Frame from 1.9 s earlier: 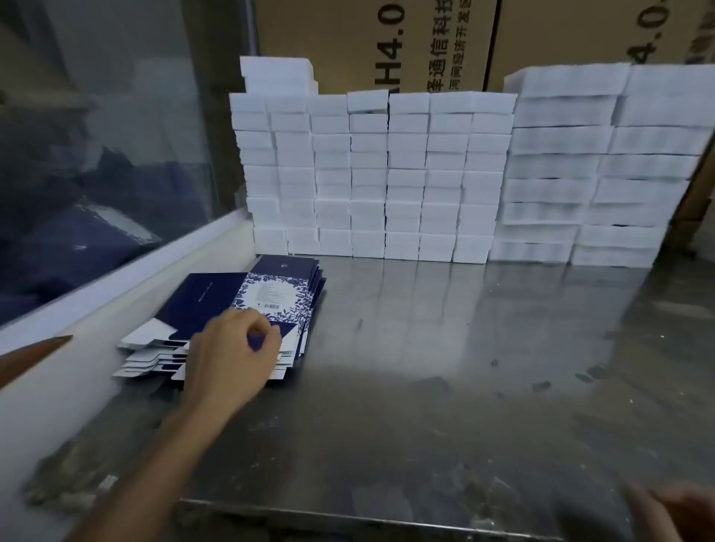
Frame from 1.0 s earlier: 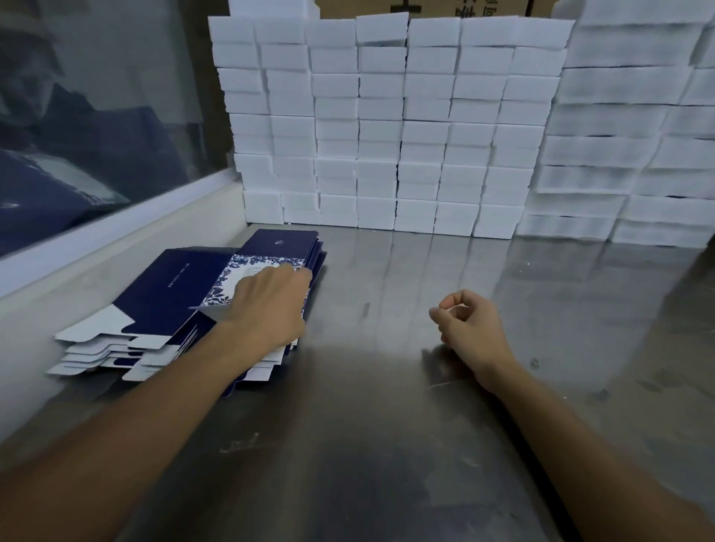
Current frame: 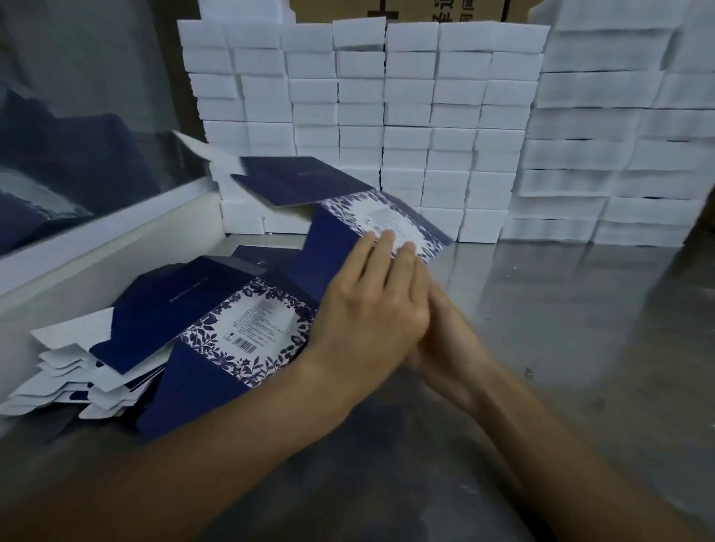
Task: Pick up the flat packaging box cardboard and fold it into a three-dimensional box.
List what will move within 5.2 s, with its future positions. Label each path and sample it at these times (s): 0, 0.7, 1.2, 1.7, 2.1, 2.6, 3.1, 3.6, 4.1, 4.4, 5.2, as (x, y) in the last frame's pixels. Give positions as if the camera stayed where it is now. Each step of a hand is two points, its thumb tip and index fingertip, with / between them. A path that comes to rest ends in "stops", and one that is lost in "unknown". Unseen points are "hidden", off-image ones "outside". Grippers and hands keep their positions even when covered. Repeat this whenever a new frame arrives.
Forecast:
navy floral cardboard packaging box: (335, 212) (428, 253) (426, 272) (427, 285) (425, 289) (398, 292) (407, 280) (387, 263) (409, 270) (416, 273) (420, 259)
left hand: (397, 268)/(403, 256) (377, 335)/(375, 315) (309, 287)/(299, 289) (340, 298)/(365, 251) (365, 298)/(364, 275) (349, 281)/(346, 320) (341, 274)/(354, 290) (332, 270)/(337, 279) (346, 271)/(367, 296) (376, 283)/(368, 314) (384, 290)/(384, 324)
right hand: (413, 274)/(379, 279) (473, 293)/(466, 282) (488, 303)/(478, 295) (495, 297)/(486, 283) (492, 269)/(469, 266) (433, 301)/(433, 261) (482, 271)/(497, 265) (462, 325)/(431, 276) (450, 284)/(449, 286) (449, 287)/(456, 277) (397, 309)/(389, 343)

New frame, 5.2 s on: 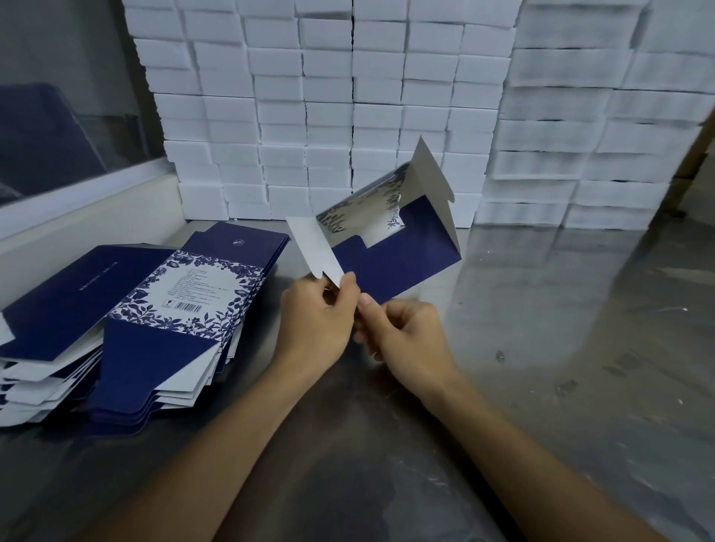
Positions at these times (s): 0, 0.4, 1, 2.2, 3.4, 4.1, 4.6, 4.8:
navy floral cardboard packaging box: (382, 235) (381, 237) (388, 241) (368, 267) (359, 271) (353, 264) (391, 288) (393, 286)
left hand: (348, 272)/(347, 308) (351, 273)/(352, 310) (350, 279)/(346, 314) (338, 222)/(337, 239) (313, 225)/(300, 272) (300, 220)/(297, 263) (342, 232)/(350, 222) (340, 233)/(358, 226)
right hand: (361, 292)/(354, 329) (376, 284)/(368, 332) (418, 264)/(421, 322) (425, 268)/(421, 208) (410, 266)/(414, 256) (428, 258)/(426, 229) (440, 245)/(431, 234) (445, 240)/(440, 238)

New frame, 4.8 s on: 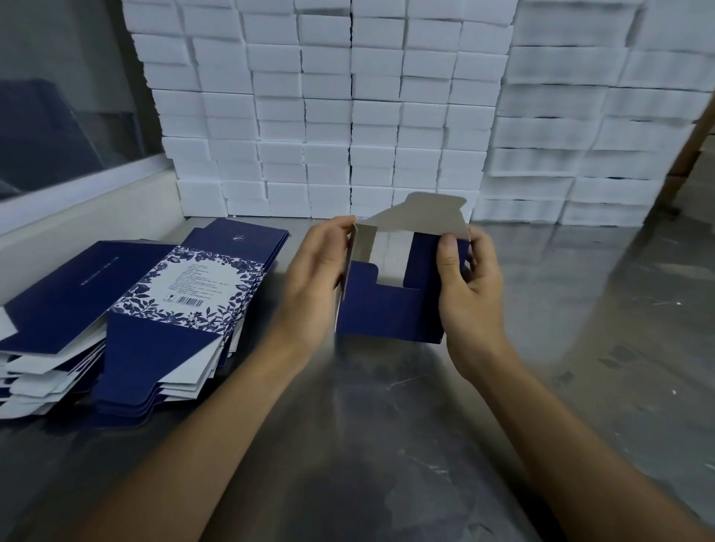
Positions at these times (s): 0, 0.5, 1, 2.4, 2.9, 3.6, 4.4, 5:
navy floral cardboard packaging box: (393, 279) (387, 284) (405, 270) (389, 266) (387, 259) (385, 255) (386, 266) (382, 261)
left hand: (342, 227)/(359, 220) (334, 230)/(327, 266) (352, 248)/(346, 266) (345, 240)/(347, 220) (360, 252)/(365, 233) (360, 249)/(367, 244) (341, 248)/(346, 248) (366, 274)/(320, 203)
right hand: (445, 234)/(440, 233) (434, 234)/(423, 236) (461, 227)/(450, 242) (440, 232)/(429, 230) (399, 254)/(403, 244) (387, 260)/(390, 251) (428, 247)/(425, 243) (400, 271)/(433, 215)

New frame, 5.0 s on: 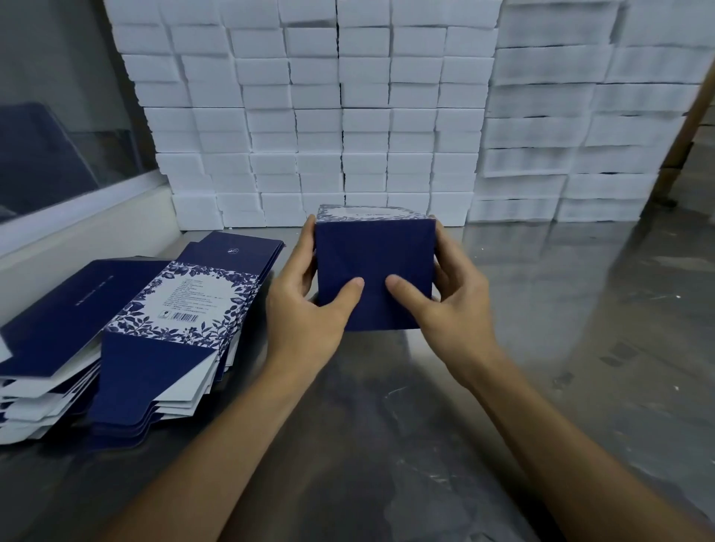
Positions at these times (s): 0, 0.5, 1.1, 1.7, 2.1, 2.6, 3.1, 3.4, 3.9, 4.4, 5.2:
navy floral cardboard packaging box: (374, 268) (379, 266) (381, 250) (389, 238) (366, 250) (340, 241) (353, 244) (359, 249) (368, 257) (379, 263) (384, 261)
left hand: (359, 282)/(310, 214) (358, 277)/(320, 222) (369, 300)/(343, 232) (358, 259)/(316, 241) (358, 266)/(310, 241) (365, 292)/(279, 219) (352, 296)/(293, 220) (353, 302)/(300, 221) (362, 311)/(303, 219) (376, 320)/(322, 225) (341, 253)/(348, 243)
right hand: (393, 278)/(424, 220) (388, 278)/(437, 219) (380, 278)/(437, 234) (437, 245)/(427, 249) (414, 265)/(419, 256) (386, 230)/(379, 263) (376, 267)/(380, 293) (387, 267)/(397, 300) (416, 261)/(431, 296) (438, 268)/(439, 291) (428, 236)/(419, 244)

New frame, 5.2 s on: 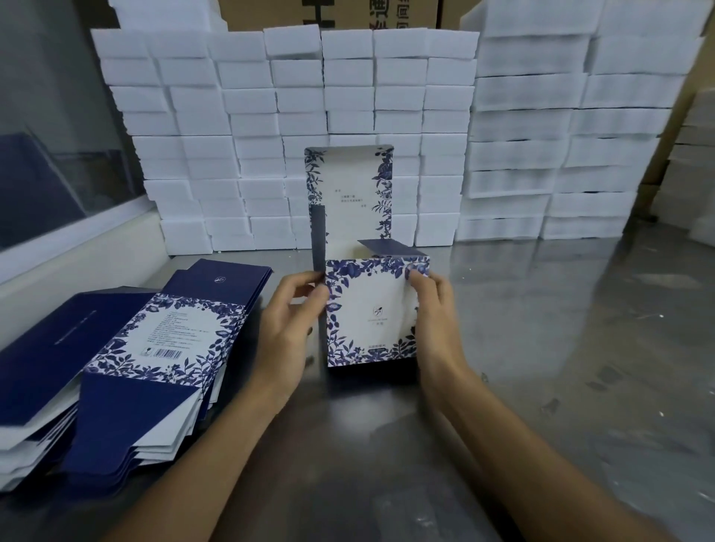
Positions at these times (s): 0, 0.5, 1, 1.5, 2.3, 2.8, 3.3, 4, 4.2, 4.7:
navy floral cardboard packaging box: (369, 293) (355, 303) (336, 294) (334, 297) (327, 302) (339, 310) (340, 299) (352, 296) (347, 296) (345, 282)
left hand: (325, 287)/(332, 277) (304, 271)/(312, 280) (305, 280)/(308, 286) (288, 282)/(299, 304) (269, 287)/(270, 308) (270, 270)/(285, 268) (269, 265)/(287, 240) (302, 270)/(293, 277) (310, 282)/(330, 276) (291, 275)/(337, 275)
right hand: (412, 267)/(404, 272) (406, 267)/(397, 285) (386, 269)/(386, 277) (390, 266)/(385, 274) (385, 267)/(380, 277) (407, 256)/(390, 294) (393, 264)/(372, 274) (410, 266)/(411, 274) (408, 267)/(408, 284) (409, 259)/(400, 265)

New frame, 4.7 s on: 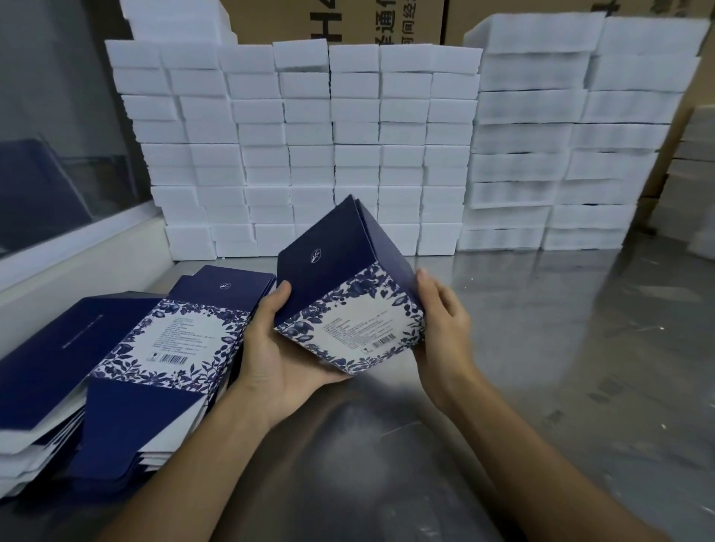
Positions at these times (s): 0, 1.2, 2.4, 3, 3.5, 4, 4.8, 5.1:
navy floral cardboard packaging box: (351, 291) (346, 265) (340, 282) (341, 262) (320, 298) (345, 338) (358, 322) (358, 321)
left hand: (298, 284)/(342, 283) (339, 306)/(321, 275) (305, 304)/(318, 288) (278, 257)/(303, 259) (293, 289)/(273, 254) (337, 332)/(342, 271) (329, 299)/(331, 287) (325, 297)/(330, 288)
right hand: (415, 269)/(404, 274) (376, 292)/(404, 259) (401, 282)/(409, 275) (360, 324)/(379, 305) (394, 293)/(390, 290) (351, 295)/(347, 288) (382, 296)/(383, 285) (388, 294)/(388, 287)

